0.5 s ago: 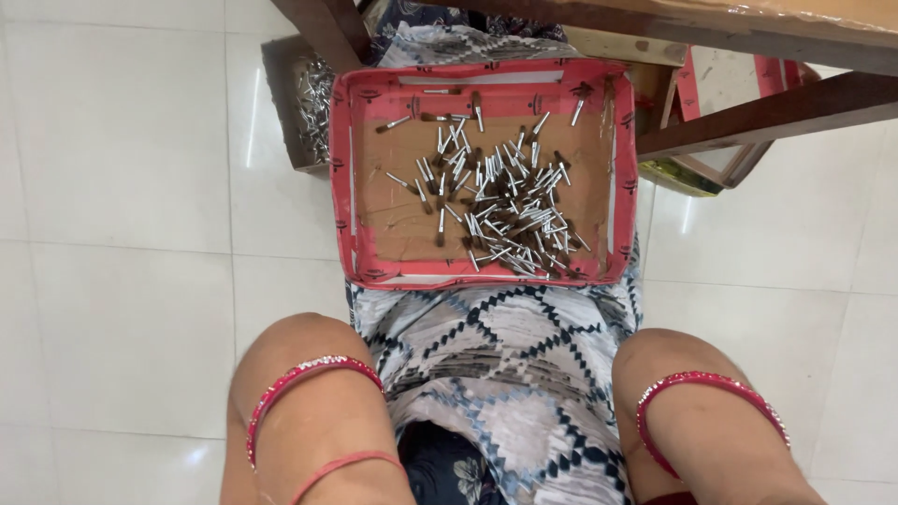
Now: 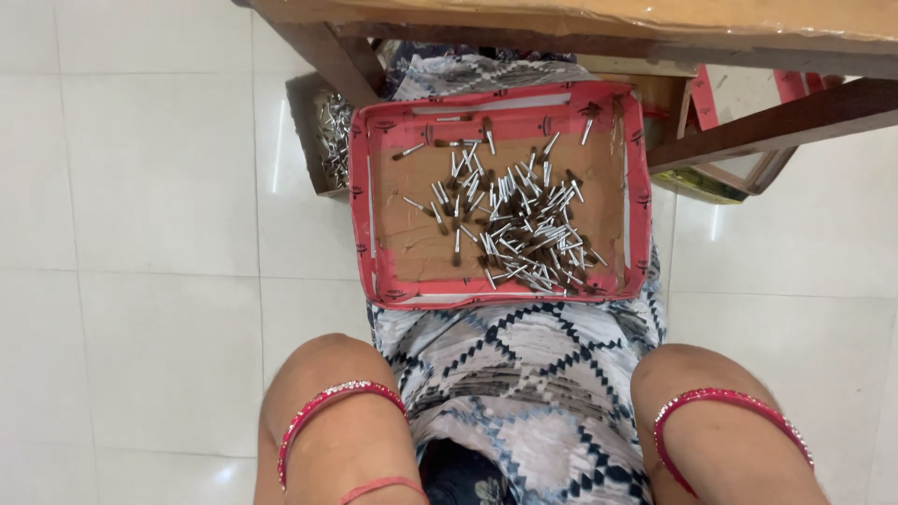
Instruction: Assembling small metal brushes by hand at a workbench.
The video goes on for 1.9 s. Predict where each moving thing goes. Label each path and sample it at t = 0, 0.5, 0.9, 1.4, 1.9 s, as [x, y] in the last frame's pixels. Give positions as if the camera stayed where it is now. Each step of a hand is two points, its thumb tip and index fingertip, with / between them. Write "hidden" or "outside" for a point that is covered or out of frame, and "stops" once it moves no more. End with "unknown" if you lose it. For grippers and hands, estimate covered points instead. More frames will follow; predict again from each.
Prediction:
left hand: outside [374, 493]/[371, 488] [376, 476]/[372, 470] outside [440, 267]/[436, 254]

